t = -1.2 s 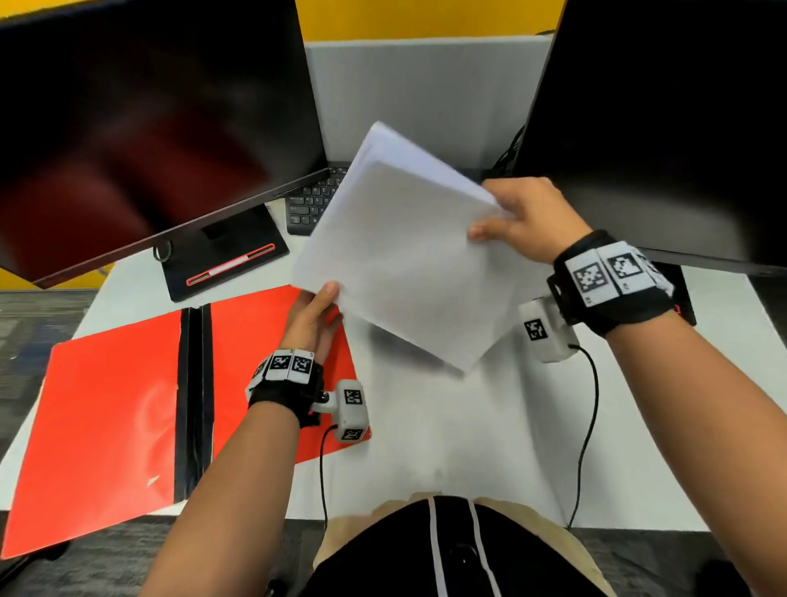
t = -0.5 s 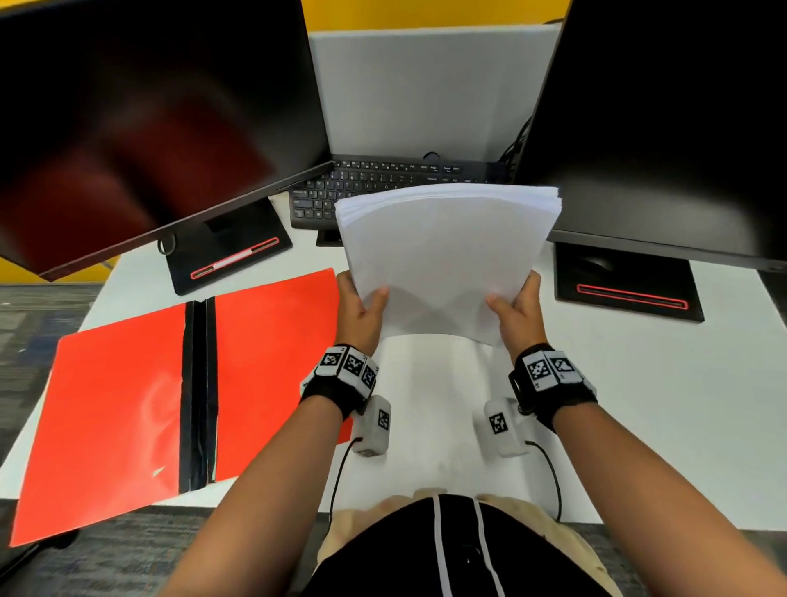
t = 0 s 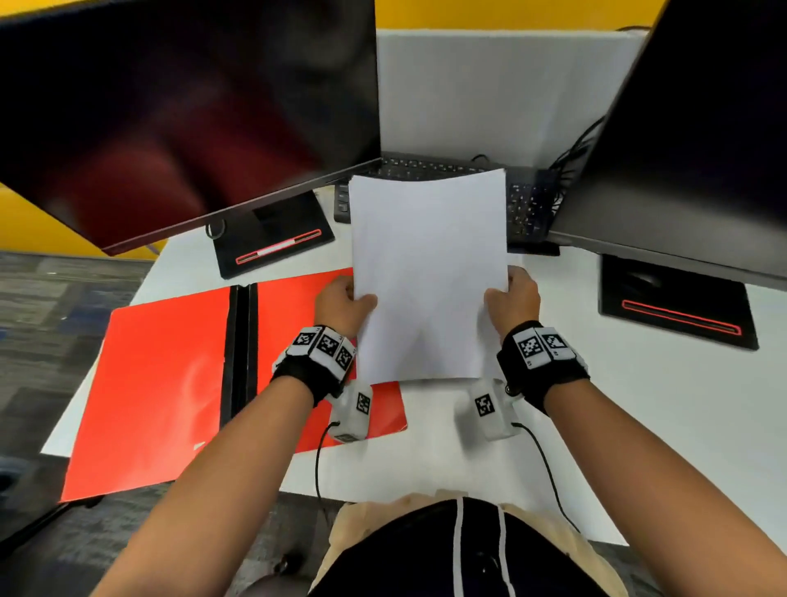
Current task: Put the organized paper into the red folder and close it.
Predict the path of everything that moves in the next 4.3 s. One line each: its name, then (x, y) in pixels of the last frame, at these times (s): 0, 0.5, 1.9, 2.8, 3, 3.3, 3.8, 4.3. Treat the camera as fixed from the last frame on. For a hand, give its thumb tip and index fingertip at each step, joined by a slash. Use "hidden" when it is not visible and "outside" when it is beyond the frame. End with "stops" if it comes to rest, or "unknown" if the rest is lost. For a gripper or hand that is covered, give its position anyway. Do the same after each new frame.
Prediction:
stack of white paper: (428, 277) (312, 353) (317, 354) hidden hidden hidden hidden hidden
red folder with black spine: (234, 373) (234, 373) (214, 369) (318, 357) (324, 360) (326, 363) (382, 329) (395, 318)
left hand: (374, 297)/(371, 294) (262, 368)/(244, 373) (59, 364)/(44, 367) (239, 373)/(209, 372) (256, 385)/(224, 384) (262, 386)/(240, 382) (315, 335)/(300, 321) (332, 323)/(314, 309)
right hand: (497, 291)/(497, 271) (372, 338)/(378, 329) (367, 352)/(380, 340) (364, 325)/(352, 319) (379, 337)/(386, 320) (388, 339)/(394, 342) (444, 326)/(444, 335) (457, 316)/(459, 323)

